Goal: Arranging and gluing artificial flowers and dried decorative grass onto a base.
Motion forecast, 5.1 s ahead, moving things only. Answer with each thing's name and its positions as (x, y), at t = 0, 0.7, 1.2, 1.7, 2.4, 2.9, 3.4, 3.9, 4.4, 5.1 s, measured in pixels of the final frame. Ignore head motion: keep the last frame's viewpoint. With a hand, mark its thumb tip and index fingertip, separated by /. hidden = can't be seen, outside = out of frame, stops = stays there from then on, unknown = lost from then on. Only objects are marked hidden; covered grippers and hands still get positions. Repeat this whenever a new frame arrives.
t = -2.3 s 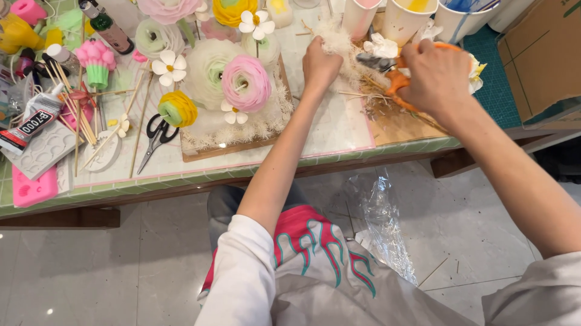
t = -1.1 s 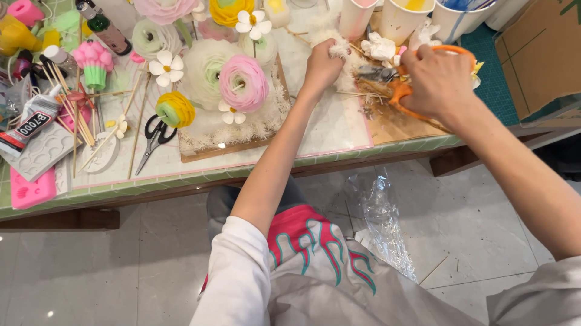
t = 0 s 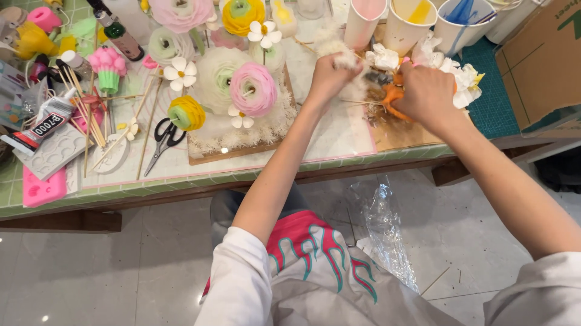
orange-handled scissors: (392, 92) (279, 13) stops
small white dried grass sprig: (346, 61) hidden hidden outside (248, 86) (243, 89) (231, 87) (232, 99) (233, 103) (232, 104)

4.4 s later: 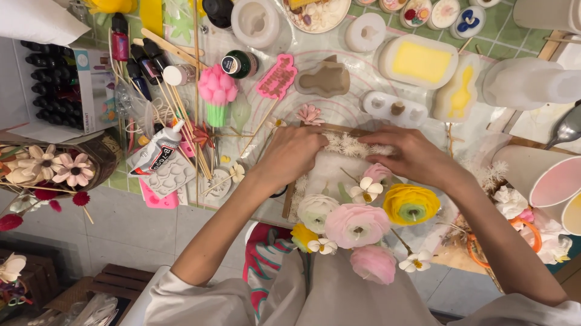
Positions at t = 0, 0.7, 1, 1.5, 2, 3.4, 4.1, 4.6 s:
small white dried grass sprig: (352, 146) (350, 145) (348, 145) (345, 144) (336, 142) (318, 141) (315, 142) (339, 140)
left hand: (309, 148)/(320, 146) (303, 149)/(306, 145) (309, 146)/(311, 141) (322, 142)/(323, 140) (323, 143)/(321, 140) (302, 145)/(304, 141) (305, 146)/(306, 140) (316, 139)/(317, 134)
right hand: (371, 161)/(361, 142) (378, 160)/(377, 143) (391, 160)/(374, 143) (370, 146)/(352, 138) (343, 145)/(339, 137) (333, 145)/(334, 142) (328, 146)/(329, 140) (364, 150)/(357, 137)

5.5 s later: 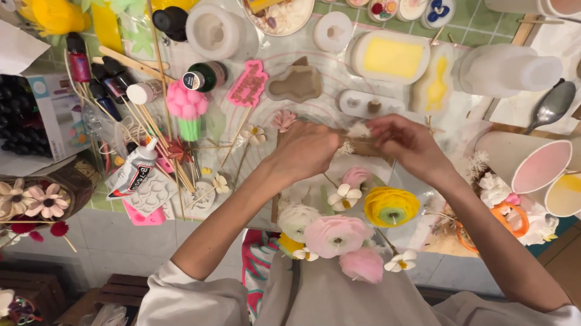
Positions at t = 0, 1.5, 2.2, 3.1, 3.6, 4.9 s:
small white dried grass sprig: (349, 143) (350, 145) (340, 148) (339, 154) (340, 154) (349, 152)
left hand: (326, 149)/(324, 151) (351, 140)/(350, 139) (330, 134)/(327, 134) (332, 141)/(329, 142) (336, 144)/(333, 143) (336, 147)/(341, 147)
right hand: (387, 149)/(371, 126) (383, 130)/(374, 126) (370, 151)/(367, 145) (365, 159)/(362, 153) (360, 158)/(358, 158) (373, 161)/(365, 152)

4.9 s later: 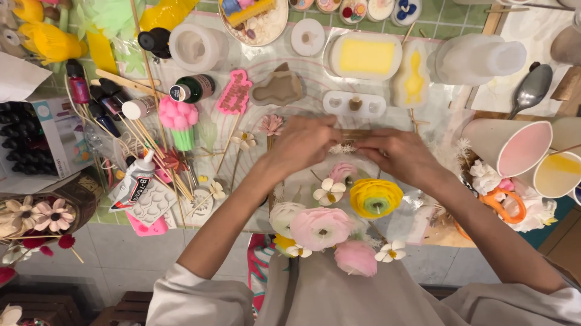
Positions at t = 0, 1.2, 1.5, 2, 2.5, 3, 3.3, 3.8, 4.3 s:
small white dried grass sprig: (341, 148) (327, 148) (328, 148) (337, 148) stops
left hand: (328, 143)/(333, 143) (307, 153)/(311, 154) (307, 152)/(308, 152) (326, 153)/(329, 137) (323, 143)/(326, 139) (312, 151)/(310, 149) (313, 151)/(316, 148) stops
right hand: (366, 155)/(358, 147) (340, 154)/(340, 149) (343, 153)/(345, 149) (352, 151)/(351, 143) (345, 154)/(342, 149) (345, 159)/(335, 147) stops

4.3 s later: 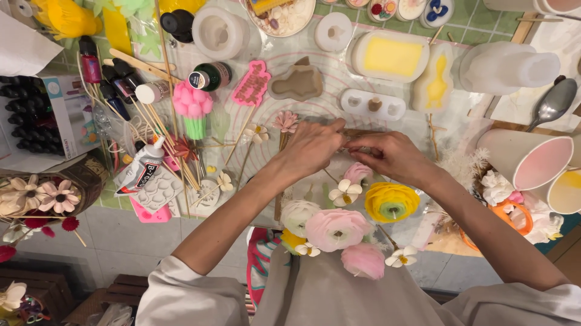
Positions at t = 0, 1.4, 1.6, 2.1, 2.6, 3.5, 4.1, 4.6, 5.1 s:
left hand: (323, 151)/(329, 148) (313, 150)/(313, 151) (308, 144)/(318, 140) (284, 156)/(298, 148) (275, 163)/(280, 159) (294, 155)/(294, 152) (278, 155)/(280, 150) (285, 159)/(293, 145) (293, 151)/(299, 146)
right hand: (356, 159)/(348, 147) (374, 156)/(361, 149) (384, 154)/(370, 145) (396, 178)/(388, 162) (431, 188)/(427, 186) (430, 182)/(441, 169) (426, 182)/(425, 172) stops

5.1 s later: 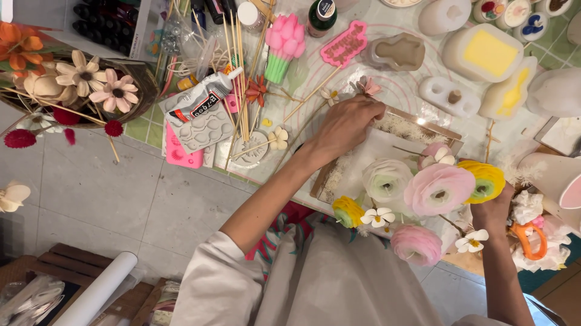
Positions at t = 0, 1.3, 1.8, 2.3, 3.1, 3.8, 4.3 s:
left hand: (365, 119)/(375, 115) (361, 123)/(375, 112) (361, 125)/(375, 119) (334, 118)/(344, 110) (349, 134)/(347, 124) (343, 136)/(357, 125) (352, 128)/(363, 104)
right hand: (467, 179)/(467, 170) (449, 187)/(454, 172) (446, 189)/(453, 172) (445, 190)/(453, 175) (443, 187)/(452, 168) stops

